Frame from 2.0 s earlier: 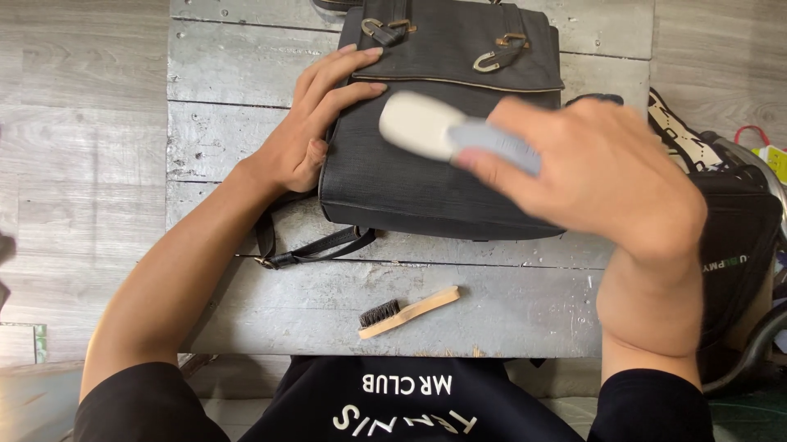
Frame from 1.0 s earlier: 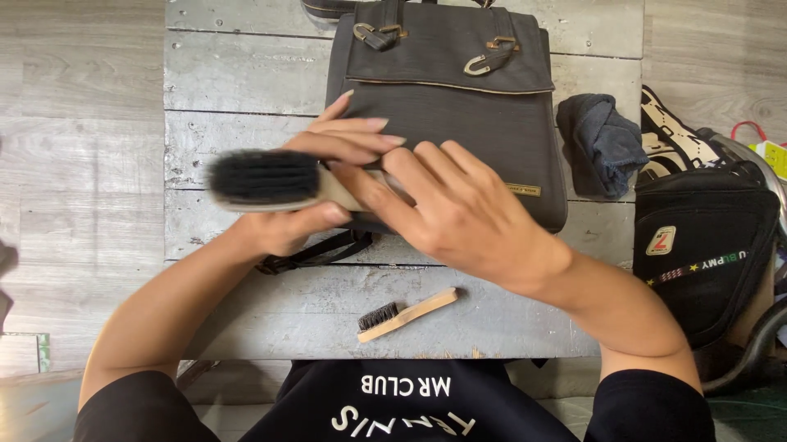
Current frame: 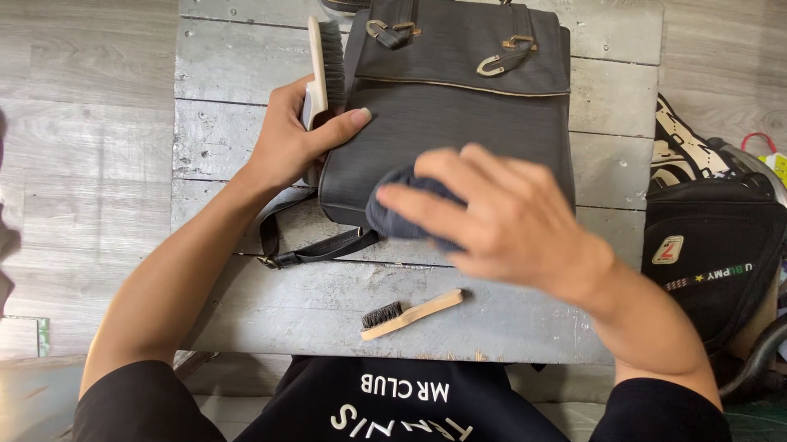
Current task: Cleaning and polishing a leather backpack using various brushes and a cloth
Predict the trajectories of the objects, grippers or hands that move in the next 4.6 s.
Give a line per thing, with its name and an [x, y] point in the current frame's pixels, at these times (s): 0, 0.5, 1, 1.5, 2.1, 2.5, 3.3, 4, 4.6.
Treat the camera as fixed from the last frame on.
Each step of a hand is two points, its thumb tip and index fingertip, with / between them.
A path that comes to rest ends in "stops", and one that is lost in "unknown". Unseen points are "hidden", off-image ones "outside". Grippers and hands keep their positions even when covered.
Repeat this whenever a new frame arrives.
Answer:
white and blue shoe brush: [320, 98] [322, 98] [324, 94] [324, 95] [325, 91] [282, 149] [583, 193] [657, 52] [573, 70]
dark gray cloth: [416, 209] [429, 160] [500, 119] [529, 147] [593, 101] [589, 111] [589, 111] [601, 110] [354, 95]
left hand: [365, 114]/[359, 106] [367, 110]/[363, 106] [371, 111]/[349, 117] [371, 115]/[364, 107] [366, 109]/[356, 112] [359, 170]/[322, 172] [416, 313]/[423, 198] [354, 135]/[342, 117] [405, 109]/[397, 34]
right hand: [405, 207]/[384, 191] [456, 157]/[409, 133] [507, 121]/[496, 78] [526, 157]/[523, 114] [575, 108]/[592, 71] [574, 154]/[592, 123] [538, 251]/[607, 156] [596, 108]/[634, 101] [485, 103]/[525, 127]

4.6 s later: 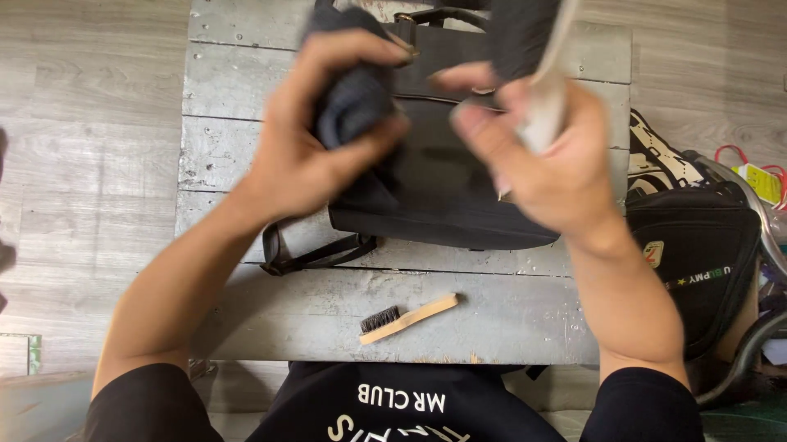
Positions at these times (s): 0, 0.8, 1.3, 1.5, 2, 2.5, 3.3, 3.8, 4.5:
white and blue shoe brush: [541, 86] [520, 144] [500, 164] [521, 126] [481, 179] [526, 145] [602, 100] [593, 105] [553, 164]
dark gray cloth: [354, 108] [317, 119] [323, 119] [322, 122] [321, 119] [315, 69] [433, 194] [432, 210] [359, 123]
left hand: [400, 120]/[392, 56] [350, 117]/[340, 101] [345, 113]/[337, 74] [346, 115]/[341, 80] [345, 114]/[339, 80] [353, 85]/[358, 25] [446, 214]/[462, 181] [436, 230]/[458, 200] [382, 149]/[387, 101]
right hand: [469, 115]/[504, 135] [528, 169]/[523, 130] [516, 184]/[521, 169] [535, 143]/[553, 140] [497, 201]/[501, 181] [542, 168]/[542, 162] [604, 124]/[630, 100] [591, 130]/[615, 107] [571, 179]/[586, 192]

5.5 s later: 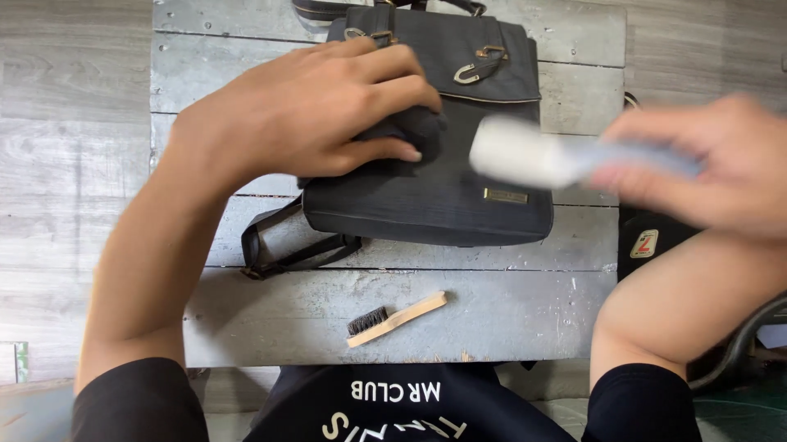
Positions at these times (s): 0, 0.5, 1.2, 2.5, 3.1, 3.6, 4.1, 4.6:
white and blue shoe brush: [580, 160] [655, 66] [620, 114] [420, 163] [480, 199] [462, 233] [494, 163] [486, 156]
dark gray cloth: [400, 130] [498, 181] [474, 192] [334, 107] [337, 110] [337, 110] [317, 105] [310, 111]
left hand: [415, 153]/[424, 112] [505, 217]/[532, 182] [472, 204]/[489, 174] [335, 139]/[375, 85] [345, 148]/[377, 85] [348, 149]/[377, 87] [327, 149]/[359, 87] [317, 155]/[349, 92]
right hand: [603, 181]/[598, 178] [666, 88]/[681, 87] [626, 142]/[638, 144] [431, 181]/[439, 171] [491, 218]/[497, 207] [478, 250]/[478, 233] [504, 187]/[509, 172] [494, 177]/[500, 153]

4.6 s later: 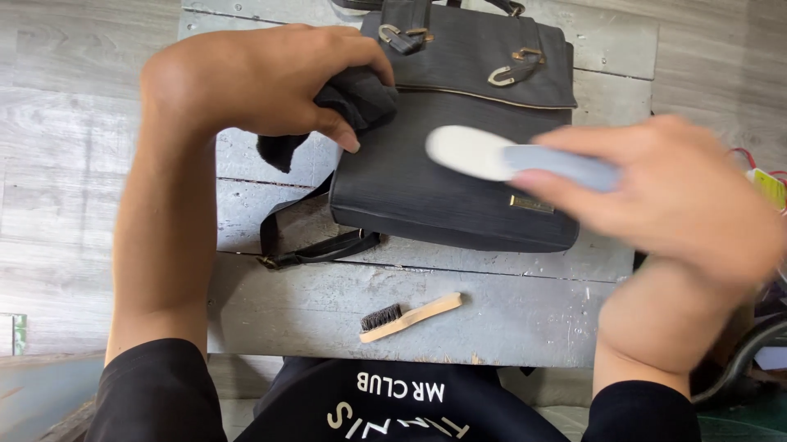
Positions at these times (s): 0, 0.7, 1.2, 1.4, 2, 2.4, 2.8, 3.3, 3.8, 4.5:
white and blue shoe brush: [519, 161] [482, 153] [647, 161] [647, 153] [632, 172] [626, 197] [590, 199] [437, 191] [400, 207] [506, 223]
dark gray cloth: [344, 104] [353, 105] [453, 203] [436, 162] [421, 172] [349, 168] [401, 173] [329, 134] stops
left hand: [349, 150]/[384, 88] [364, 142]/[396, 100] [454, 223]/[483, 194] [452, 175]/[459, 138] [419, 183]/[432, 157] [345, 184]/[371, 178] [396, 189]/[413, 173] [321, 165]/[346, 139] [318, 154]/[339, 131] [326, 162]/[338, 132]
right hand: [528, 183]/[532, 158] [488, 170]/[505, 170] [644, 197]/[652, 154] [647, 188]/[648, 145] [635, 208]/[637, 165] [627, 227]/[631, 199] [595, 216]/[607, 202] [447, 216]/[473, 187] [408, 229]/[434, 196] [520, 246]/[528, 224]

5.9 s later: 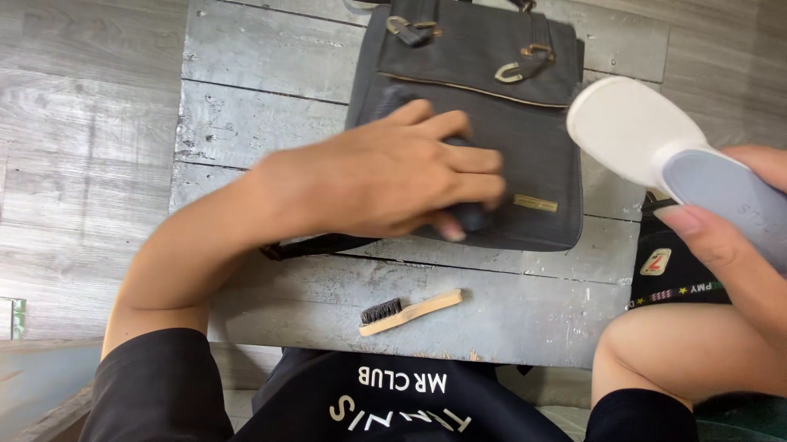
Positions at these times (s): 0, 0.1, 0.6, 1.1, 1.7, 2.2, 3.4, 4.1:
white and blue shoe brush: [682, 172] [692, 160] [683, 158] [641, 212] [653, 201] [655, 201] [622, 217] [622, 208]
dark gray cloth: [455, 203] [399, 210] [433, 219] [436, 181] [361, 158] stops
left hand: [464, 235]/[476, 207] [391, 239]/[415, 220] [434, 231]/[446, 223] [449, 207]/[466, 196] [343, 166]/[362, 156] stops
right hand: [675, 213]/[694, 174] [682, 199]/[711, 163] [677, 200]/[702, 158] [637, 239]/[651, 220] [652, 222]/[651, 192] [657, 218]/[665, 183] [624, 239]/[612, 206] [623, 226]/[615, 200]

